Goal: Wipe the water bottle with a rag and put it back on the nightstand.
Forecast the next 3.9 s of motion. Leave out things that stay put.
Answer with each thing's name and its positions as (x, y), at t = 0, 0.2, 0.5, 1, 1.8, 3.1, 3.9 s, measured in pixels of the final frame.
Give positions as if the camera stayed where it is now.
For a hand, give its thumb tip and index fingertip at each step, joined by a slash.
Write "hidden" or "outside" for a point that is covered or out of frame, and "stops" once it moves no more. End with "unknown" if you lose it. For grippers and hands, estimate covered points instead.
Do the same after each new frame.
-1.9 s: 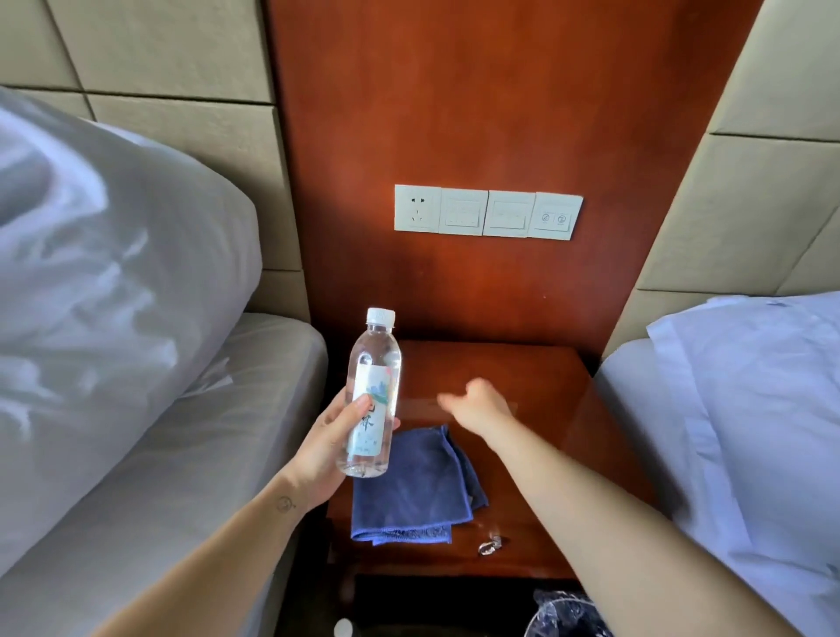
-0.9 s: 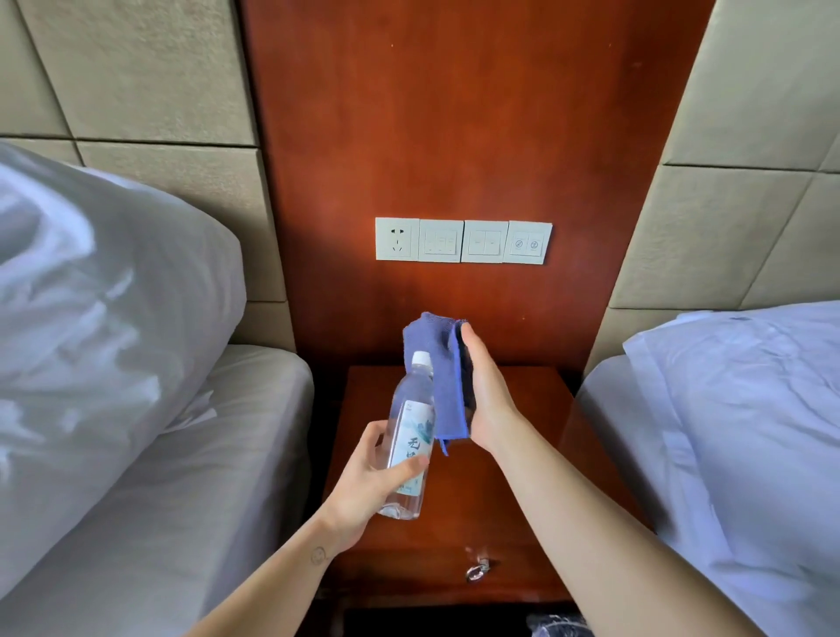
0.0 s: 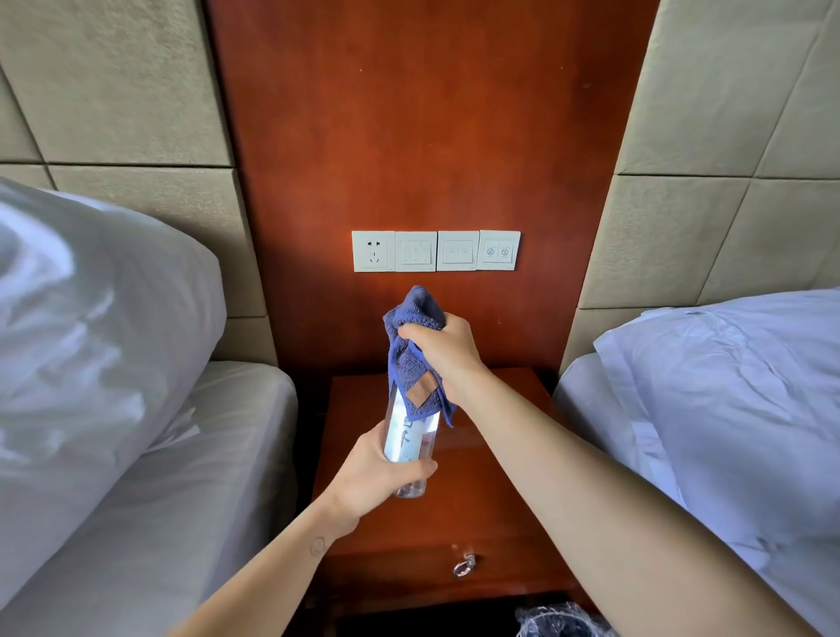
clear water bottle with white cap: (412, 423) (412, 418) (420, 411) (429, 401) (424, 394) (435, 363) (429, 414)
blue rag: (417, 352) (420, 345) (429, 331) (442, 331) (445, 354) (447, 365) (443, 376)
left hand: (440, 468)/(422, 439) (434, 464)/(436, 445) (428, 442)/(463, 436) (462, 443)/(442, 417) (459, 440)/(461, 435) (450, 437)/(391, 383) (422, 324)/(429, 345)
right hand: (397, 332)/(401, 330) (402, 318)/(406, 321) (420, 291)/(420, 308) (420, 303)/(424, 307) (420, 325)/(423, 329) (425, 343)/(431, 341) (420, 382)/(392, 397)

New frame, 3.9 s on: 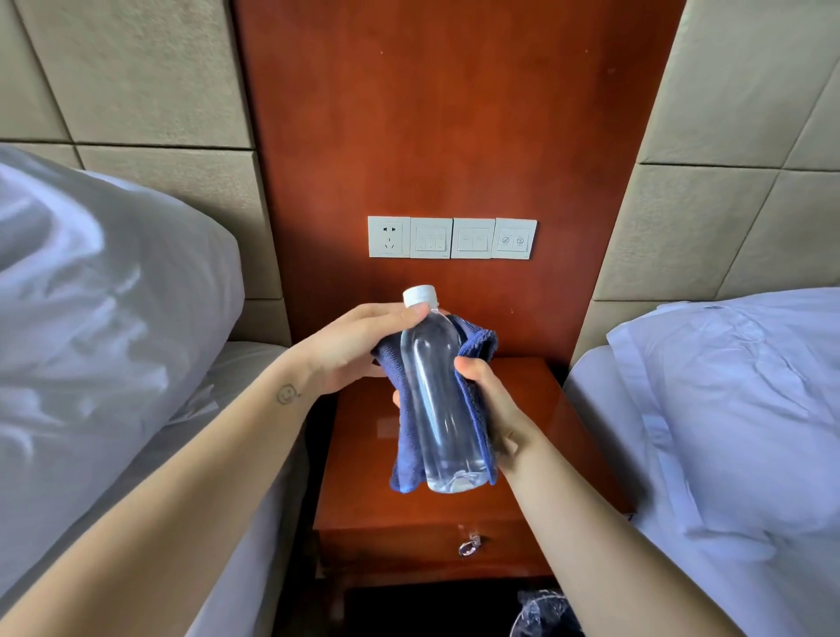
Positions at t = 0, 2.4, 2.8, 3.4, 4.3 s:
clear water bottle with white cap: (442, 394) (374, 351) (380, 355) (394, 340) (459, 357)
blue rag: (459, 355) (462, 392) (477, 388) (501, 380) (494, 339)
left hand: (438, 306)/(443, 328) (327, 306)/(355, 319) (342, 342)/(400, 334) (347, 318)/(397, 317) (448, 342)/(433, 320)
right hand: (435, 362)/(405, 378) (443, 376)/(443, 370) unknown

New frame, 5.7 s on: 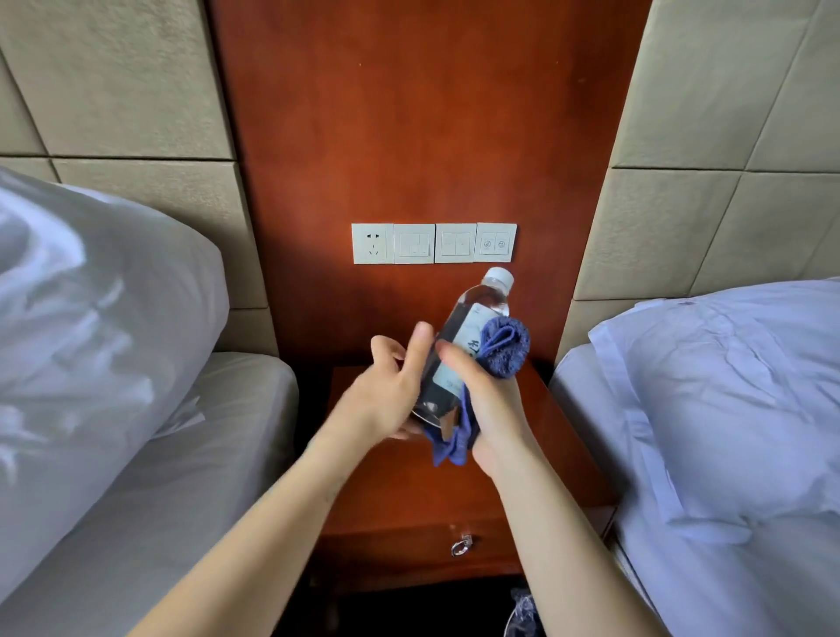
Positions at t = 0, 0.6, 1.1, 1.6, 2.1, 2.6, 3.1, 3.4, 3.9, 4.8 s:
clear water bottle with white cap: (459, 351) (455, 347) (444, 357) (424, 346) (424, 344) (429, 335) (432, 333) (442, 324) stops
blue rag: (486, 368) (494, 363) (519, 409) (478, 433) (463, 391) (463, 390) (462, 390) (452, 428) (546, 576) outside
left hand: (428, 318)/(421, 349) (491, 310)/(484, 311) (477, 316)/(467, 318) (454, 322)/(442, 311) (447, 326)/(436, 316) (449, 317)/(440, 309) (445, 326)/(421, 315) (425, 370)/(414, 356) (433, 409)/(429, 392) outside
right hand: (431, 355)/(435, 344) (449, 371)/(479, 340) (491, 397)/(502, 393) (481, 436)/(486, 426) (468, 397)/(473, 388) (466, 397)/(473, 387) (468, 394)/(469, 388) (463, 433)/(462, 438) (549, 579)/(533, 544) outside

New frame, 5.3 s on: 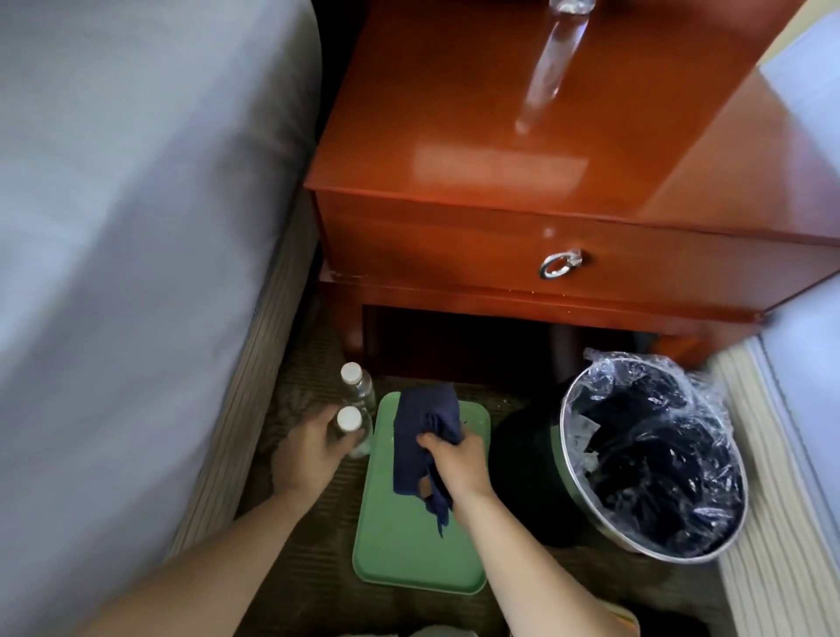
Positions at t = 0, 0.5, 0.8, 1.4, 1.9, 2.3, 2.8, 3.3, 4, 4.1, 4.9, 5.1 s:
blue rag: (425, 444) (597, 150) outside outside outside outside hidden hidden hidden hidden hidden hidden
clear water bottle with white cap: (354, 431) (509, 217) outside outside outside outside hidden hidden hidden hidden hidden hidden
left hand: (362, 429)/(350, 412) (521, 106)/(485, 134) outside unknown
right hand: (420, 435)/(423, 428) (528, 176)/(545, 172) unknown

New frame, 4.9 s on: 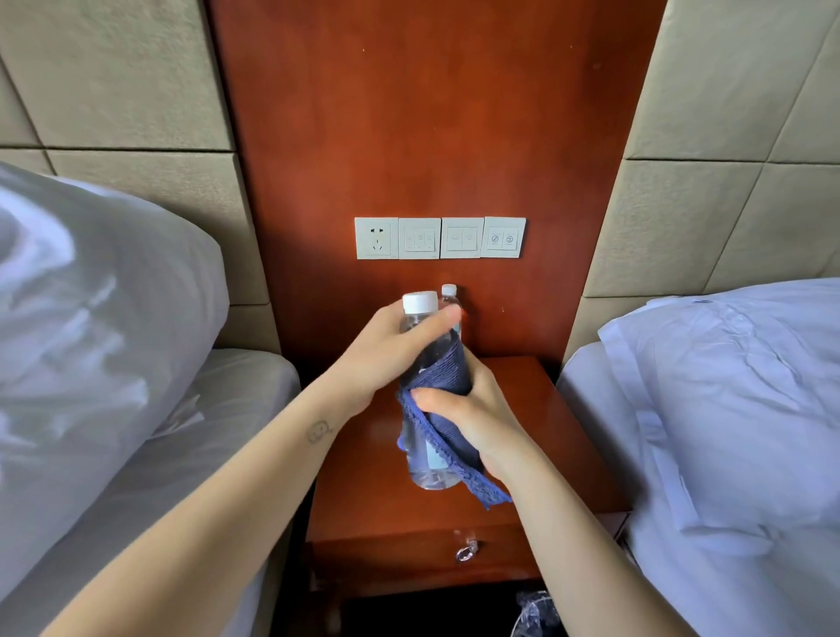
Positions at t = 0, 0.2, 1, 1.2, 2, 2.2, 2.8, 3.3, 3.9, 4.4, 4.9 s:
blue rag: (444, 414) (447, 415) (408, 465) (412, 472) (426, 446) (432, 416) (474, 462) (507, 456) (518, 404) (496, 373) (495, 370)
clear water bottle with white cap: (432, 398) (427, 395) (428, 359) (432, 366) (394, 360) (399, 339) (395, 390) (449, 392) (495, 351) (478, 332) (474, 323)
left hand: (453, 302)/(458, 319) (444, 292)/(456, 314) (448, 287)/(437, 300) (463, 303)/(446, 311) (342, 294)/(342, 309) (349, 274)/(363, 289) (422, 315)/(418, 331) (480, 328)/(487, 333) (468, 446)/(453, 418) (463, 458)/(452, 436) (457, 445)/(451, 422)
right hand: (410, 395)/(412, 352) (411, 391)/(406, 367) (432, 379)/(399, 402) (437, 394)/(425, 407) (457, 355)/(412, 355) (416, 383)/(373, 382) (457, 423)/(444, 380) (447, 406)/(459, 391) (488, 354)/(502, 354) (470, 334)/(482, 331) (465, 341)/(475, 332)

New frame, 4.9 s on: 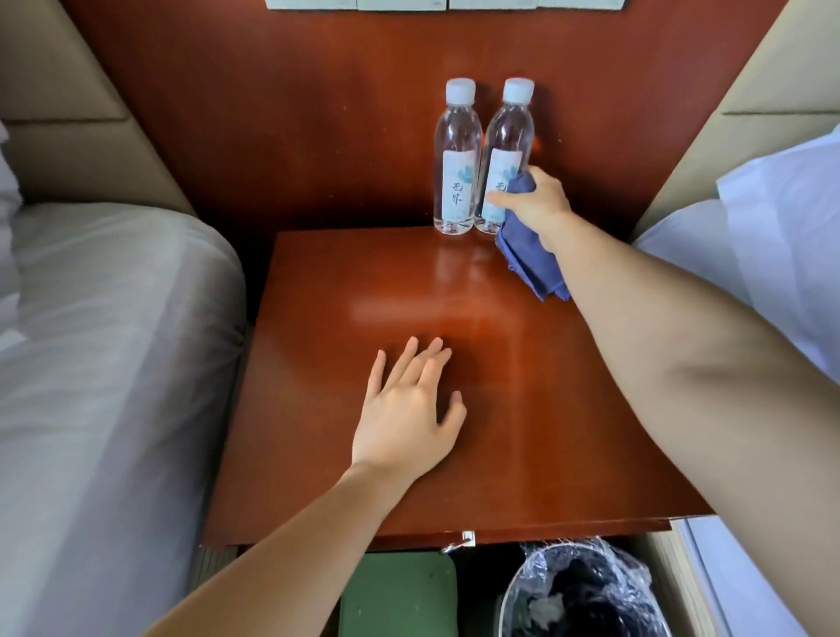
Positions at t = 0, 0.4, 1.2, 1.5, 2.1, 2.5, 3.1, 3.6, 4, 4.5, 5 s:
blue rag: (530, 247) (529, 244) (508, 501) outside outside outside (481, 393) (468, 335) (388, 376) (376, 322) (409, 338)
clear water bottle with white cap: (286, 631) (286, 631) (286, 631) (286, 631) (313, 603) outside (354, 438) (387, 385) (388, 395) (392, 380) (362, 386)
left hand: (456, 388)/(450, 343) (456, 384)/(449, 339) (357, 456)/(369, 425) (265, 629)/(256, 607) (318, 599)/(304, 583) outside (372, 376)/(344, 346) (411, 357)/(379, 305) (412, 382)/(398, 319) (421, 405)/(385, 346) (400, 433)/(368, 394)
right hand: (486, 196)/(504, 178) (488, 193)/(517, 168) (502, 440)/(521, 397) outside/(345, 614) (326, 604)/(342, 582) outside (496, 293)/(497, 287) (495, 268)/(478, 266) (343, 263)/(312, 269) (344, 291)/(345, 277) (372, 260)/(411, 180)

